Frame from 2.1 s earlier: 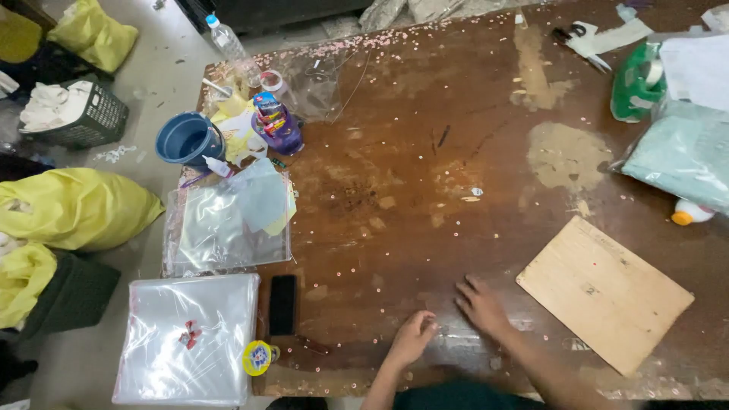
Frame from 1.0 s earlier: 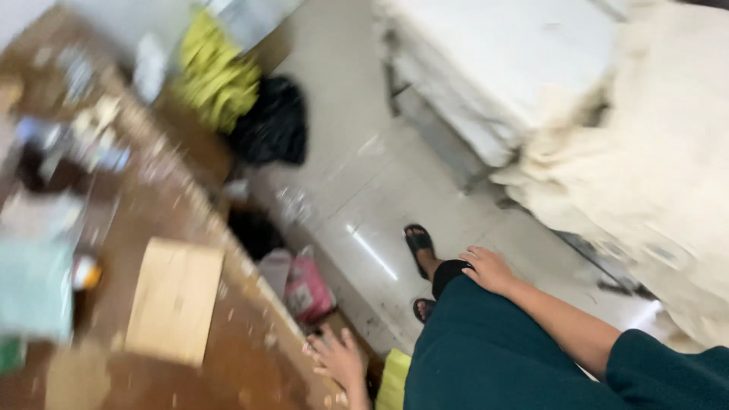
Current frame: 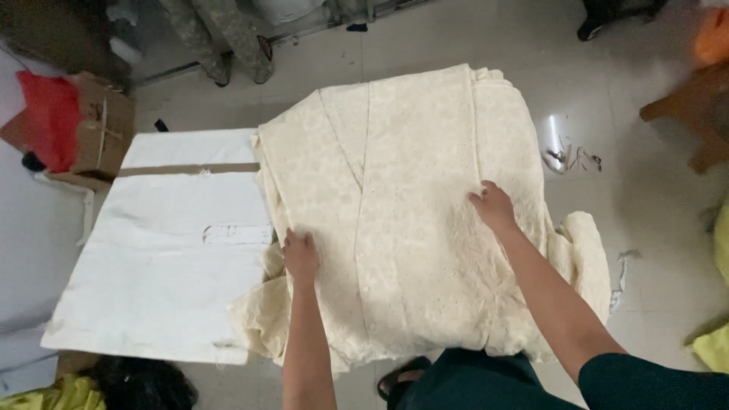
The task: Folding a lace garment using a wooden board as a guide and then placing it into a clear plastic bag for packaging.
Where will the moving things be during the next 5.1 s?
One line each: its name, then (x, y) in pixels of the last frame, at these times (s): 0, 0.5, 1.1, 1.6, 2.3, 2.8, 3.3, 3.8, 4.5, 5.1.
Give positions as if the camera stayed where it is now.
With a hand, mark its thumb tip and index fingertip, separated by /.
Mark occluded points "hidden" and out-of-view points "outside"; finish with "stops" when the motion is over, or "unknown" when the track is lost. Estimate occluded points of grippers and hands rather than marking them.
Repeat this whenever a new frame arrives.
cream lace garment: (393, 216) (380, 205) (271, 354) outside hidden outside hidden outside outside outside
left hand: (306, 235)/(289, 231) (280, 202)/(283, 207) outside outside outside unknown
right hand: (469, 194)/(484, 185) (452, 139)/(470, 149) (366, 294)/(361, 291) outside outside unknown

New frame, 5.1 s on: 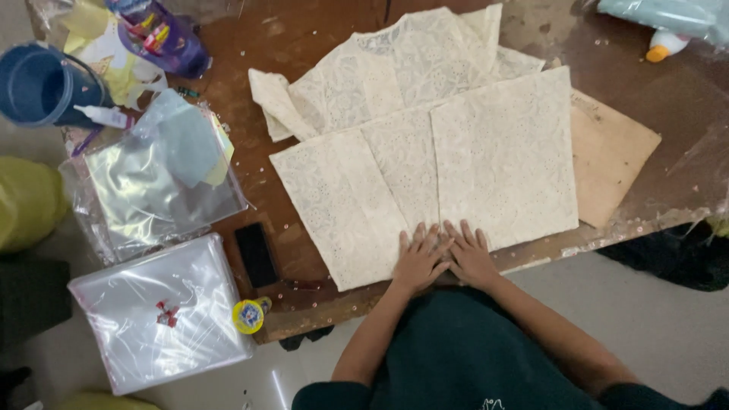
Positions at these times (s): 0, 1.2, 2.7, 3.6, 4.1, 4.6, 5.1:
cream lace garment: (421, 154) (418, 135) (427, 159) (423, 155) (427, 156) (441, 150) (432, 137)
wooden board: (604, 157) hidden (378, 84) (388, 78) (396, 58) stops
left hand: (450, 264)/(452, 239) (439, 224)/(436, 209) (333, 269)/(315, 266) (331, 260)/(318, 257) (336, 263)/(322, 252) (419, 242)/(421, 223) (363, 229)/(340, 215)

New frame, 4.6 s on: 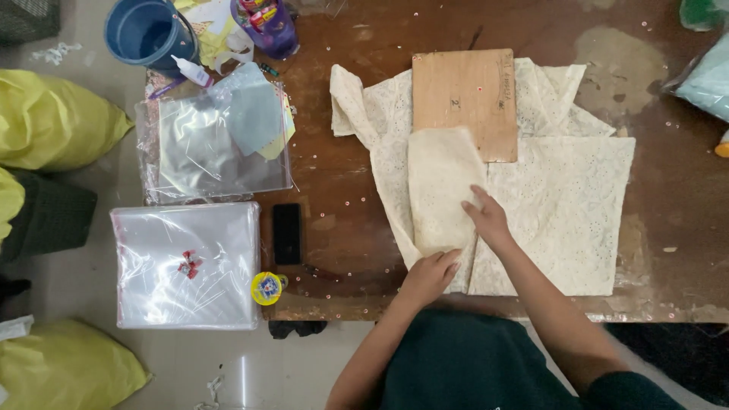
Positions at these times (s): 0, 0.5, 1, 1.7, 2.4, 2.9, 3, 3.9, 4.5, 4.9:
cream lace garment: (496, 188) (491, 173) (499, 171) (526, 190) (519, 186) (517, 184) (518, 177) (516, 199) (516, 194) (503, 189)
left hand: (455, 269)/(461, 251) (402, 241)/(382, 222) (423, 254)/(413, 221) (455, 282)/(452, 250) (452, 287)/(449, 273) (469, 290)/(474, 266) (471, 289)/(475, 264) (475, 299)/(484, 282) (462, 248)/(459, 234) (528, 272)/(553, 263)
right hand: (459, 204)/(469, 189) (393, 166)/(396, 154) (391, 118)/(398, 99) (465, 277)/(471, 277) (473, 215)/(473, 209) (471, 126)/(471, 108) (541, 130)/(551, 111) (609, 204)/(623, 203) (579, 220)/(587, 205) (520, 191)/(524, 185)

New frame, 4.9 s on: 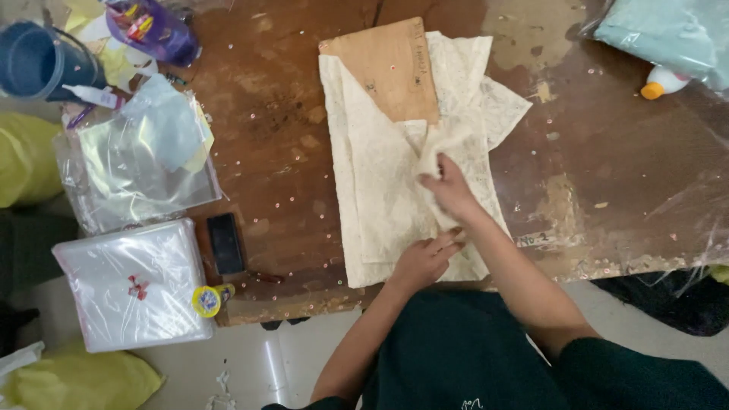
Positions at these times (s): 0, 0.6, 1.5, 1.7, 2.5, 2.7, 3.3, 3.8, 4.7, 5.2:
cream lace garment: (416, 171) (407, 172) (424, 146) (399, 160) (389, 186) (387, 183) (396, 171) (380, 178) (370, 176) (379, 160)
left hand: (441, 256)/(460, 245) (412, 238)/(416, 220) (467, 237)/(461, 236) (427, 267)/(417, 272) (407, 286)/(408, 287) (386, 228)/(385, 220) (415, 106)/(413, 97) (286, 194)/(285, 193) (288, 180)/(279, 182) (439, 132)/(439, 114)
right hand: (425, 173)/(432, 165) (446, 165)/(451, 157) (499, 87)/(498, 96) (443, 89)/(450, 74) (395, 253)/(396, 227) (395, 253)/(395, 228) (398, 248)/(397, 222) (396, 253)/(396, 227) (378, 172)/(374, 145) (385, 166)/(389, 144)

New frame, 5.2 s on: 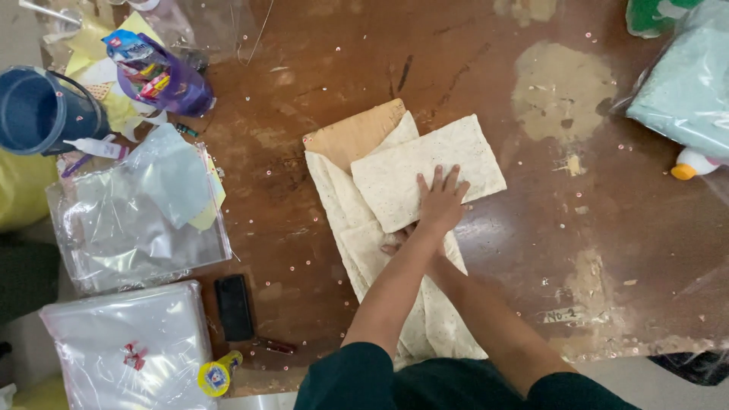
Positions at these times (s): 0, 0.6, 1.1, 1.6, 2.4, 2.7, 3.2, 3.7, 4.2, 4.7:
cream lace garment: (401, 228) (405, 256) (410, 257) (413, 246) (384, 188) (412, 215) (406, 276) (419, 275) (417, 281) (413, 268)
wooden board: (354, 133) (354, 133) (354, 133) (354, 133) (360, 126) (426, 255) (431, 340) (442, 339) (442, 347) (438, 335)
left hand: (467, 206)/(466, 186) (389, 276)/(370, 251) (348, 302)/(350, 276) (356, 283)/(364, 267) (339, 190)/(328, 187) (338, 273)/(331, 267) (365, 323)/(355, 308) (367, 322)/(357, 306) (371, 314)/(369, 306) (367, 308)/(357, 301)
right hand: (408, 235)/(411, 210) (440, 290)/(441, 262) (485, 296)/(485, 270) (452, 255)/(446, 246) (417, 170)/(434, 169) (460, 208)/(457, 190) (437, 288)/(446, 266) (562, 236)/(567, 234) (462, 287)/(473, 268) (468, 261)/(475, 249)

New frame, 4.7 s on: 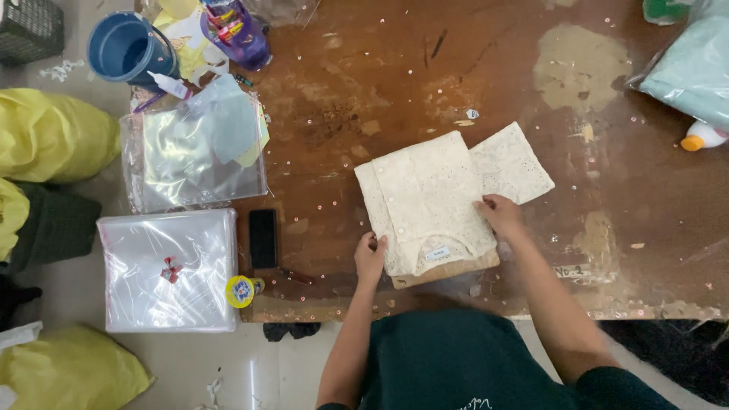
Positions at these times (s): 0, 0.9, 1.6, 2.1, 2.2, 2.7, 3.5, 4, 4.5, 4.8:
cream lace garment: (431, 203) (433, 202) (441, 201) (416, 231) (415, 235) (430, 211) (417, 203) (427, 212) (533, 263) (545, 261)
wooden board: (447, 270) (461, 267) (576, 296) (571, 167) stops
clear plastic bag: hidden hidden hidden hidden hidden hidden (188, 143) (288, 154) (393, 216) (396, 212)
left hand: (385, 232)/(375, 233) (399, 234)/(389, 235) (404, 242)/(401, 242) (378, 257)/(369, 257) (379, 260)/(366, 257) (422, 245)/(405, 216) (254, 165)/(250, 166) (343, 192)/(340, 193) (448, 271)/(440, 254) (449, 242)/(455, 226)
right hand: (482, 202)/(488, 197) (451, 274)/(456, 278) (637, 332)/(634, 340) (445, 212)/(458, 204) (439, 219)/(452, 212) (428, 229)/(433, 212) (415, 211)/(429, 204) (429, 220)/(444, 218) (528, 271)/(544, 269) (536, 276)/(553, 267)

